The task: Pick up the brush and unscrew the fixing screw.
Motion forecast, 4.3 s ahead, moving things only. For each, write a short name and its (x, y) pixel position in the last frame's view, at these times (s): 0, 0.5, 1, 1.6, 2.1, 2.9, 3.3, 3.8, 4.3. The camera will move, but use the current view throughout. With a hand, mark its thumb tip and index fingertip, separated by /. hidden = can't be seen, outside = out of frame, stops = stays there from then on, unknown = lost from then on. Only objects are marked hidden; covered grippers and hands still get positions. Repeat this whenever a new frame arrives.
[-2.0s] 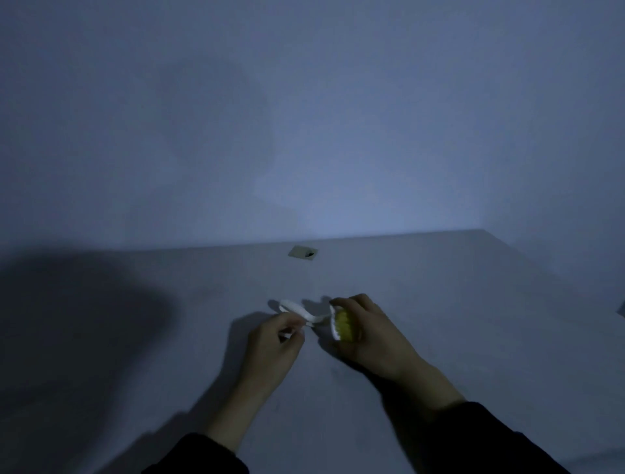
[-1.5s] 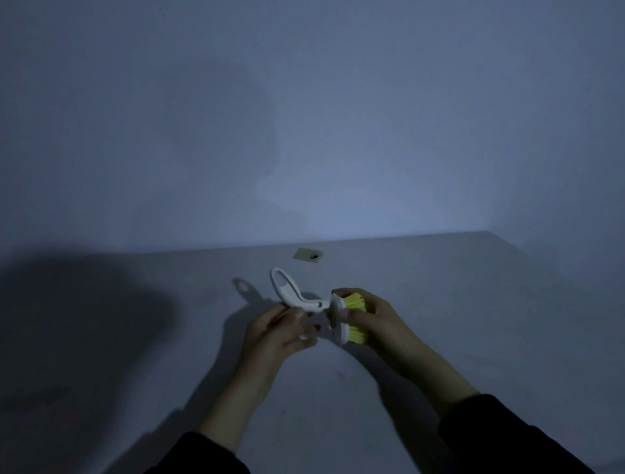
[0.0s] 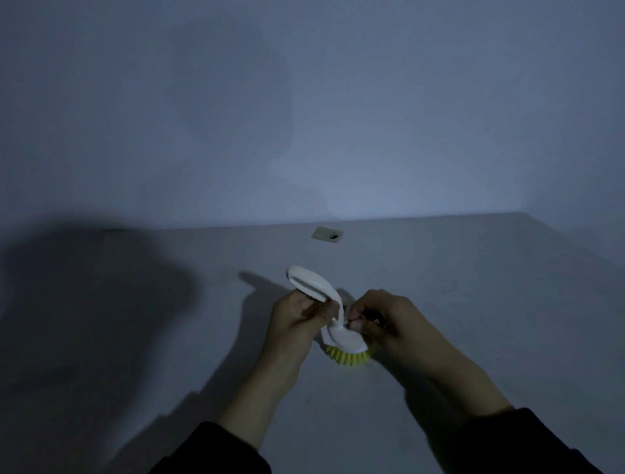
round yellow-bristled brush head: (347, 350) (342, 359) stops
right hand: (354, 323)/(349, 324) (350, 326)/(343, 333) (349, 323)/(345, 328) (345, 324)/(371, 334) (339, 327)/(368, 335) (335, 327)/(366, 339) (339, 328)/(366, 337) (345, 327)/(363, 333) (347, 329)/(354, 328)

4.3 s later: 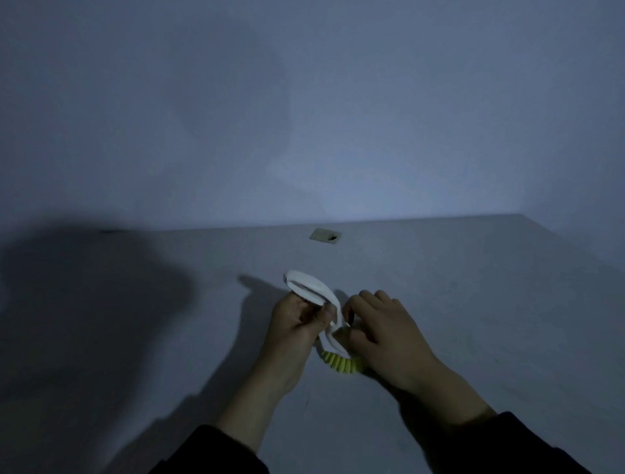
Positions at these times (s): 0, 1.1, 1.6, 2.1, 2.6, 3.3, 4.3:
right hand: (346, 331)/(353, 329) (356, 320)/(343, 327) (342, 330)/(365, 329) stops

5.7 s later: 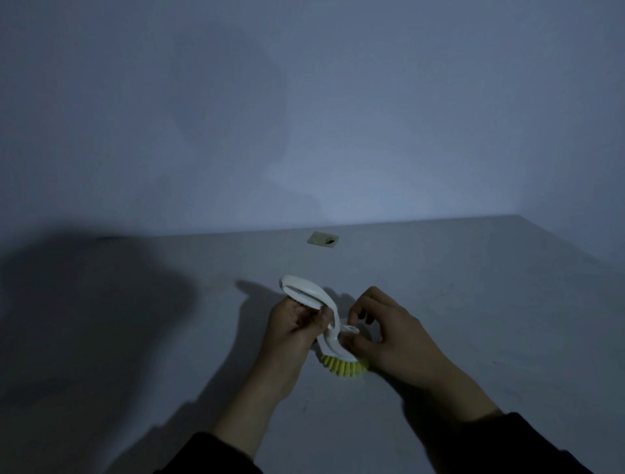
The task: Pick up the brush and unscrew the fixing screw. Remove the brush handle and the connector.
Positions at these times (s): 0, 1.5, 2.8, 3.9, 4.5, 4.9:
small white fixing screw: (350, 329) (351, 330) (350, 316) (377, 307) hidden hidden
right hand: (346, 336)/(351, 327) (342, 338)/(355, 329) (349, 327)/(346, 315) (375, 304)/(373, 296) (372, 306)/(373, 294) (336, 356)/(336, 310)

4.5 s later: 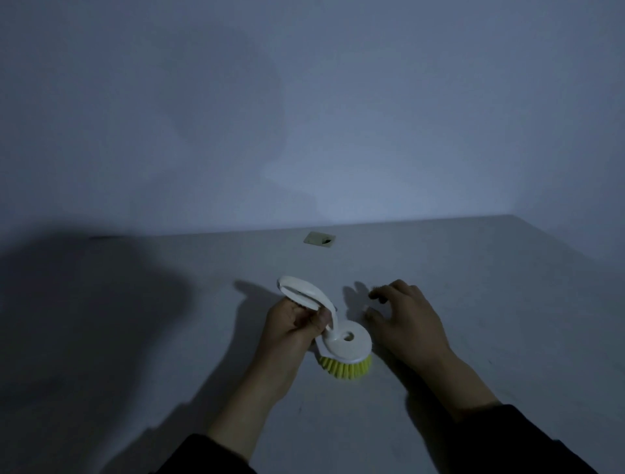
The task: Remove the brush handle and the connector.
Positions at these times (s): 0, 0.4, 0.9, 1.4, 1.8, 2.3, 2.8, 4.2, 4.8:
white curved brush handle: (315, 295) (316, 295) (315, 297) (317, 297) (314, 295) (306, 287) (308, 287) (317, 300) (307, 307)
left hand: (325, 311)/(332, 304) (326, 307)/(332, 299) (289, 286)/(299, 274) (287, 286)/(296, 274) (283, 284)/(293, 274) (268, 277)/(278, 267) (271, 284)/(277, 267) (272, 319)/(284, 301) (266, 329)/(276, 311)
right hand: (368, 305)/(369, 294) (332, 356)/(332, 310) (333, 359)/(331, 304) (333, 360)/(331, 314) (334, 356)/(332, 318) (347, 316)/(346, 292) (362, 300)/(359, 273) (357, 326)/(347, 294) (340, 333)/(338, 289)

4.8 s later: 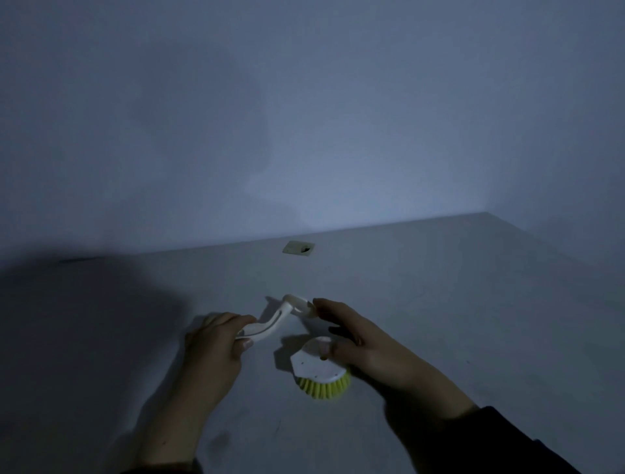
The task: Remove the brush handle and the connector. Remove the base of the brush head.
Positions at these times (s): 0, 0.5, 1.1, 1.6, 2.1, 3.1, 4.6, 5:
round yellow-bristled brush head: (321, 369) (321, 369) (321, 369) (321, 369) (322, 366) (319, 366) (318, 345) (319, 344)
left hand: (242, 345)/(252, 326) (240, 342)/(248, 317) (254, 338)/(250, 305) (268, 321)/(277, 314) (301, 363)/(304, 326) (301, 378)/(310, 339) (283, 342)/(301, 343) (293, 348)/(313, 316)
right hand: (313, 345)/(312, 299) (307, 348)/(306, 305) (310, 348)/(307, 306) (331, 350)/(323, 310) (345, 386)/(331, 334) (335, 373)/(327, 342) (332, 374)/(317, 316) (322, 372)/(323, 332)

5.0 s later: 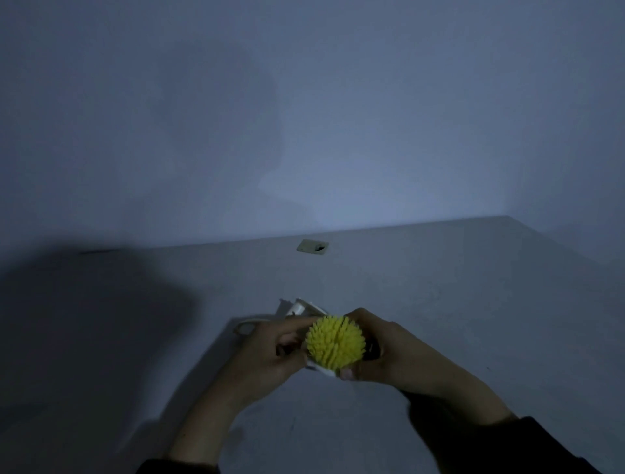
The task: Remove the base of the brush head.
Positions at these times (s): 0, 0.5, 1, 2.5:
white curved brush handle: (293, 311) (293, 311) (293, 311) (284, 323)
round yellow-bristled brush head: (335, 344) (333, 355) (332, 360) (330, 362)
left hand: (309, 347)/(330, 315) (334, 382)/(335, 334) (331, 387)/(330, 346) (269, 342)/(273, 320)
right hand: (338, 373)/(339, 332) (340, 384)/(341, 343) (340, 389)/(335, 342) (357, 317)/(355, 307)

